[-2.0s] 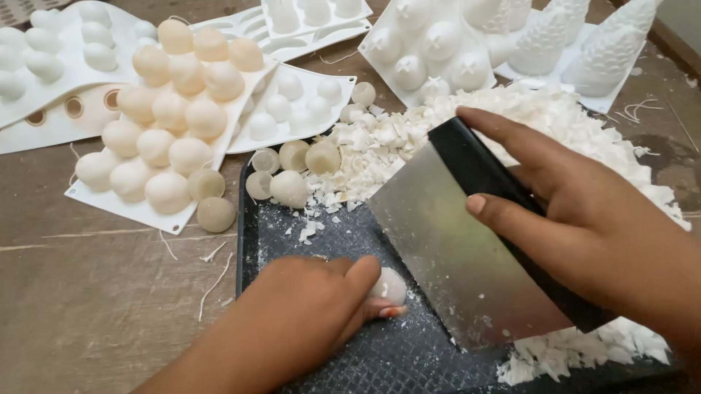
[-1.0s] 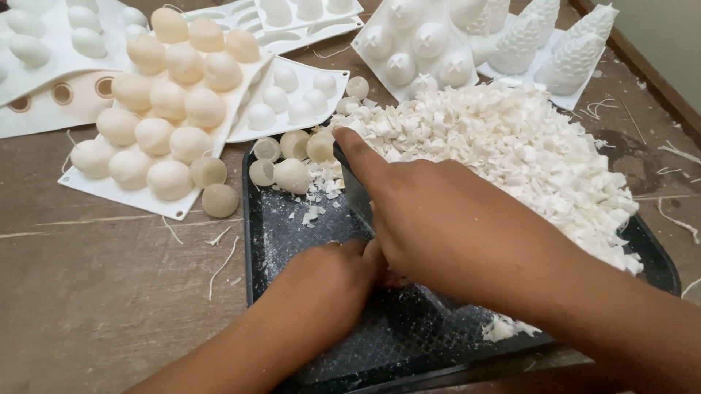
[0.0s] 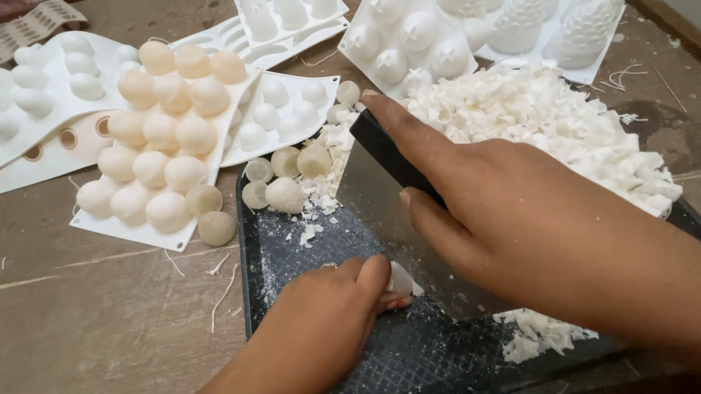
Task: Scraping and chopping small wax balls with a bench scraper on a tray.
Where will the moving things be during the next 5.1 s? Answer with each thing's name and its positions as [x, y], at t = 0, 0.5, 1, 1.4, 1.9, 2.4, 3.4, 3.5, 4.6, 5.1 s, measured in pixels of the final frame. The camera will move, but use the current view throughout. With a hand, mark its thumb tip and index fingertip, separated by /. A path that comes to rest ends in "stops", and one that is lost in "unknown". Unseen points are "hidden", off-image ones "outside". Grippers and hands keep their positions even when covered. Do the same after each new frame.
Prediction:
metal bench scraper with black handle: [411, 224] [412, 223] [412, 224] [411, 223] [409, 223] [403, 226] [399, 237] [397, 238] [405, 233] [397, 226]
small translucent white wax ball: [398, 280] [399, 279] [400, 280] [399, 279] [398, 279] [398, 281] [382, 287] stops
left hand: [388, 298]/[367, 288] [393, 297]/[367, 289] [395, 298]/[368, 288] [395, 299]/[367, 289] [395, 297]/[367, 287] [382, 294]/[370, 284] [391, 309]/[358, 301] stops
right hand: [413, 213]/[383, 89] [411, 213]/[386, 96] [411, 212]/[386, 100] [418, 214]/[387, 99] [415, 212]/[388, 100] [405, 213]/[383, 103] [391, 210]/[379, 129] [389, 211]/[377, 126] [397, 205]/[378, 130] [399, 198]/[370, 113]

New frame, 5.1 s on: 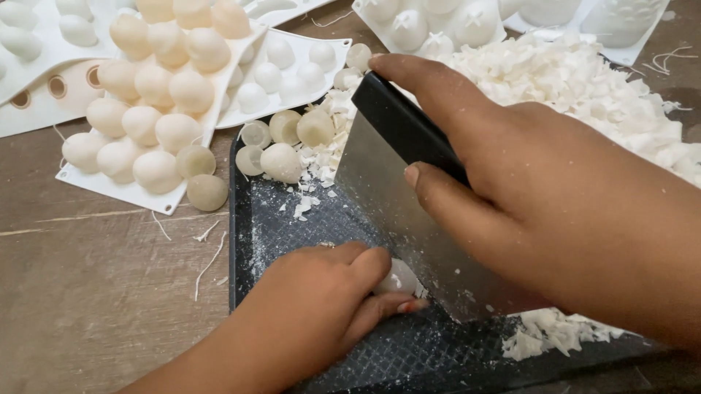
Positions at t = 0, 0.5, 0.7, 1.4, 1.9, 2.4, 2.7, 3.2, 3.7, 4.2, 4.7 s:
metal bench scraper with black handle: [422, 213] [363, 182] [338, 157] [396, 203] [300, 136] [389, 204] [393, 202] [387, 210] [400, 199] [380, 189] [411, 203]
left hand: [408, 306]/[367, 288] [399, 308]/[379, 277] [400, 306]/[389, 278] [392, 300]/[370, 283] [394, 298]/[386, 286] [395, 304]/[373, 285] [394, 302]/[373, 286] [389, 299]/[373, 281] [408, 312]/[374, 287] [404, 307]/[374, 287] [388, 301]/[375, 282]
right hand: [427, 182]/[400, 79] [396, 239]/[360, 96] [388, 228]/[346, 107] [403, 186]/[375, 69] [380, 229]/[310, 112] [397, 179]/[359, 70] [392, 166]/[356, 61] [387, 177]/[359, 96] [411, 170]/[386, 73] [423, 184]/[400, 57] [406, 161]/[387, 69]

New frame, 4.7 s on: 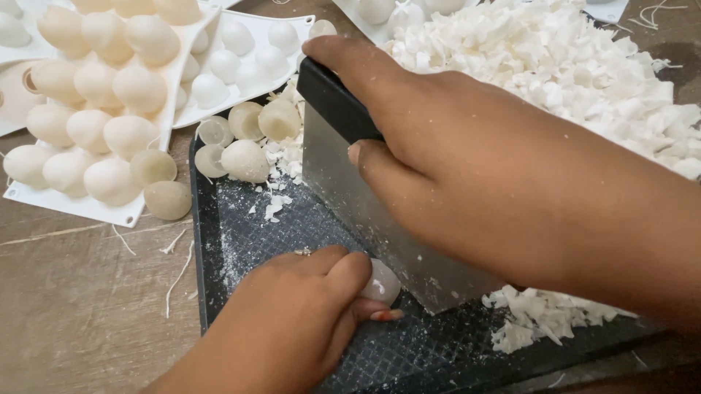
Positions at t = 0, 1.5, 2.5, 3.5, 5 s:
metal bench scraper with black handle: [378, 206] [448, 226] [535, 112] [433, 203] [491, 170]
left hand: [369, 309]/[354, 289] [379, 318]/[343, 304] [388, 308]/[347, 297] [385, 307]/[360, 290] [369, 317]/[342, 305]
right hand: [366, 162]/[337, 61] [432, 186]/[404, 103] [559, 69]/outside [421, 162]/[396, 37] [476, 149]/[449, 47]

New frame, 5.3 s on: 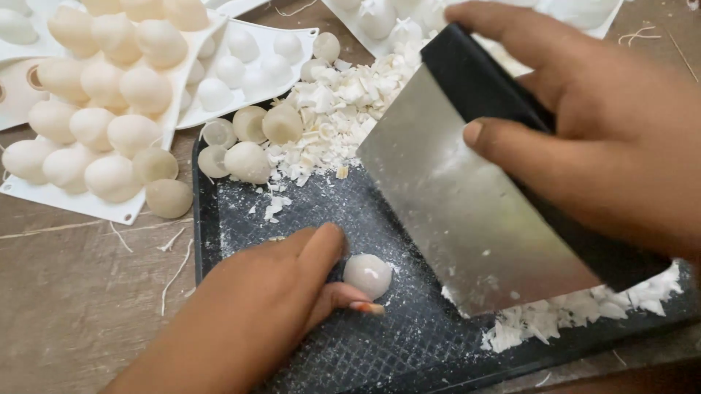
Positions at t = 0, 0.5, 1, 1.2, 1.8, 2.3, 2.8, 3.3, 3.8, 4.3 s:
metal bench scraper with black handle: [482, 186] [429, 211] [364, 176] [371, 184] [389, 207] [376, 206] [383, 222] [399, 209] [411, 210] [354, 189]
small translucent white wax ball: [367, 276] [373, 275] [377, 279] [379, 279] [386, 277] [384, 277] [386, 278] stops
left hand: [354, 295]/[318, 274] [369, 299]/[337, 279] [356, 294]/[351, 270] [353, 292]/[357, 268] [382, 302]/[359, 275] [372, 299]/[359, 272] [383, 298]/[360, 275] [387, 301]/[360, 276] [392, 301]/[357, 282] [388, 297]/[369, 271]
right hand: [469, 131]/[458, 11] [428, 171]/[415, 49] [395, 217]/[360, 65] [375, 236]/[317, 88] [411, 203]/[372, 64] [416, 191]/[380, 56] [373, 195]/[349, 74] [409, 182]/[377, 41] [381, 142]/[349, 34] [372, 182]/[349, 67]

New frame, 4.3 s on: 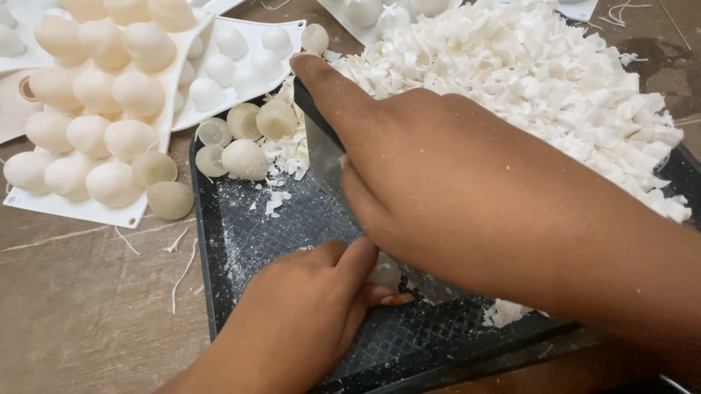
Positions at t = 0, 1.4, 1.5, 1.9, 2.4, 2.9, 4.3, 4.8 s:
metal bench scraper with black handle: [340, 186] [386, 197] [387, 197] [384, 192] [363, 200] [313, 153] [406, 200] [399, 196]
small translucent white wax ball: [383, 273] [391, 277] [391, 277] [390, 275] [391, 274] hidden [401, 279] [398, 279]
left hand: [382, 292]/[362, 267] [396, 302]/[359, 281] [396, 302]/[359, 281] [394, 296]/[360, 278] [392, 294]/[370, 272] [397, 309]/[375, 265] [409, 312]/[365, 287] [408, 311]/[362, 288]
right hand: [357, 178]/[328, 63] [396, 157]/[364, 29] [397, 158]/[364, 24] [388, 167]/[338, 2] [371, 161]/[336, 48] [337, 185]/[308, 63] [408, 150]/[379, 28] [401, 145]/[354, 16]

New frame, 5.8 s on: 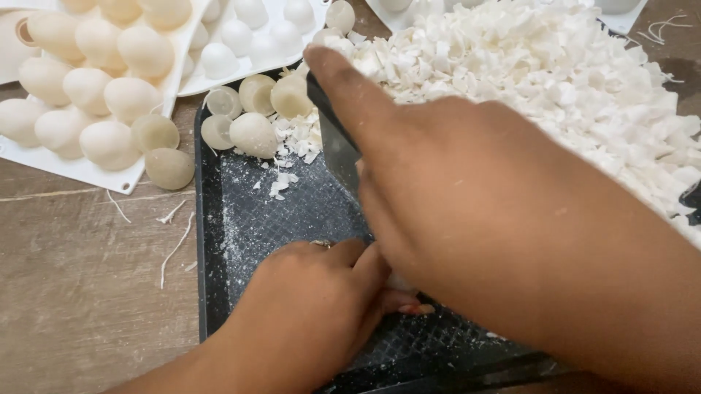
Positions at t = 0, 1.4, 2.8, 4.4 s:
metal bench scraper with black handle: [343, 159] [349, 140] [411, 191] hidden
small translucent white wax ball: [399, 282] [411, 273] [411, 276] [408, 282]
left hand: [411, 303]/[373, 269] [414, 298]/[381, 274] [413, 298]/[375, 285] [417, 314]/[365, 284]
right hand: [369, 185]/[320, 43] [378, 148]/[341, 40] [425, 125]/[385, 22] unknown

